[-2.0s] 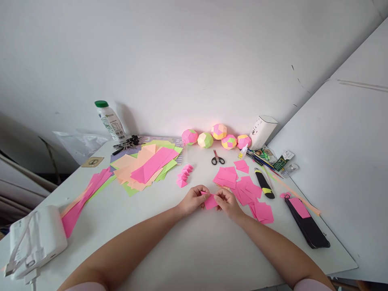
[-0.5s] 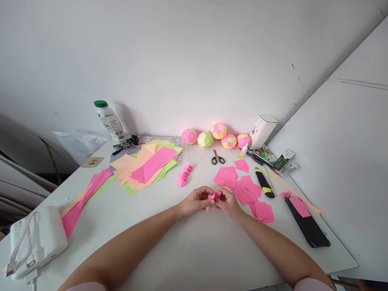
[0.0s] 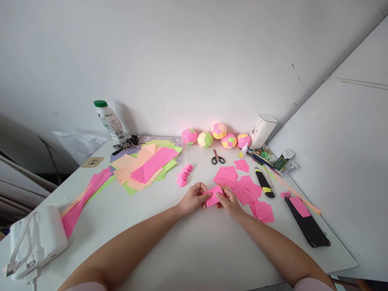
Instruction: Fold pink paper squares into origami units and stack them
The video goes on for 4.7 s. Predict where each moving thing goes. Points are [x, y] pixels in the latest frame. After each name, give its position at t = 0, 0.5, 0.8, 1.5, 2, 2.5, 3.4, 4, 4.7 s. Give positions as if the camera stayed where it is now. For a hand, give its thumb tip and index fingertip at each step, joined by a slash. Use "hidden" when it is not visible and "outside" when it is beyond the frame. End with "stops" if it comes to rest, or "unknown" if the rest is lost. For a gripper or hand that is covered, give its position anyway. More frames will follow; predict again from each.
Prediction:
left hand: [212, 193]/[206, 193] [213, 196]/[211, 197] [212, 192]/[209, 195] [209, 189]/[204, 190] [210, 189]/[211, 191] [212, 192]/[211, 186] [212, 192]/[208, 195] [209, 189]/[207, 194] [211, 192]/[211, 187]

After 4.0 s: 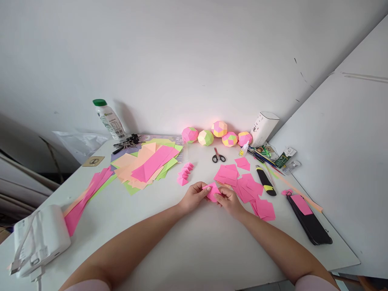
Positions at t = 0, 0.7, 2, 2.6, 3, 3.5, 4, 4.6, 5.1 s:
left hand: [211, 187]/[208, 193] [212, 191]/[212, 185] [214, 194]/[220, 191] [215, 195]/[218, 201] [214, 195]/[217, 203] [214, 195]/[219, 196] [215, 196]/[217, 199] stops
right hand: [215, 194]/[215, 199] [215, 194]/[216, 201] [216, 194]/[215, 201] [217, 193]/[216, 190] [217, 194]/[214, 192] [217, 194]/[215, 192] [218, 192]/[218, 194] [218, 191]/[220, 193] [221, 188]/[220, 192]

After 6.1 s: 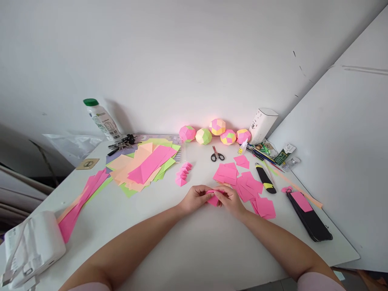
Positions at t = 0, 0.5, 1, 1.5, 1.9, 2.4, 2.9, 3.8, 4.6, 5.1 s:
left hand: [214, 193]/[218, 196] [213, 190]/[214, 192] [213, 191]/[212, 195] [211, 191]/[210, 195] [213, 192]/[211, 194] [213, 196]/[211, 198] [212, 194]/[209, 197] [209, 188]/[208, 192] [212, 194]/[213, 186] [213, 197]/[214, 188]
right hand: [216, 192]/[213, 190] [216, 190]/[213, 192] [216, 191]/[213, 193] [215, 192]/[213, 195] [215, 193]/[213, 196] [215, 194]/[215, 198] [217, 193]/[218, 196] [221, 188]/[222, 190] [219, 189]/[220, 198] [217, 191]/[219, 200]

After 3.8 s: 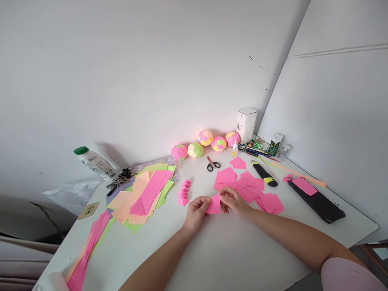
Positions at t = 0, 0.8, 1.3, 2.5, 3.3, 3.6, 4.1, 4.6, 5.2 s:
left hand: [210, 199]/[211, 204] [213, 204]/[213, 196] [215, 207]/[215, 197] [216, 207]/[218, 206] [212, 199]/[213, 205] [210, 198]/[212, 205] [213, 200]/[215, 205] [212, 199]/[213, 206] [216, 203]/[216, 205]
right hand: [221, 196]/[223, 198] [219, 198]/[223, 206] [218, 200]/[223, 208] [219, 204]/[221, 203] [216, 209]/[214, 206] [216, 208]/[212, 205] [217, 204]/[218, 208] [217, 203]/[219, 211] [218, 201]/[218, 205]

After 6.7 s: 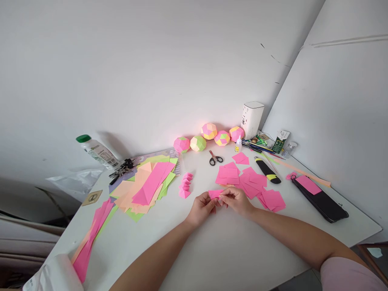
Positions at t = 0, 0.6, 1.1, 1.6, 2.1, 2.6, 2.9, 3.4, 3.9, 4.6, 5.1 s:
left hand: [219, 198]/[216, 203] [217, 196]/[216, 199] [217, 197]/[218, 199] [219, 199]/[217, 204] [219, 200]/[218, 206] [216, 197]/[215, 201] [217, 197]/[213, 203] [216, 197]/[213, 202] [215, 195]/[208, 197] [215, 196]/[217, 201] [213, 193]/[214, 201]

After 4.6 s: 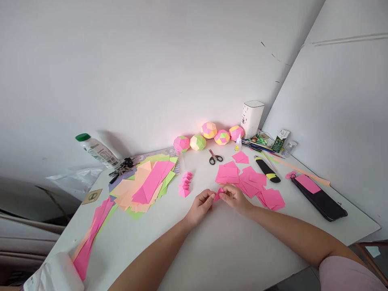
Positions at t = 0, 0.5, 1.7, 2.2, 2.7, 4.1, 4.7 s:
left hand: [214, 194]/[216, 200] [212, 192]/[213, 199] [216, 198]/[220, 193] [216, 197]/[221, 192] [216, 196]/[220, 197] [217, 197]/[221, 200] [216, 196]/[215, 201]

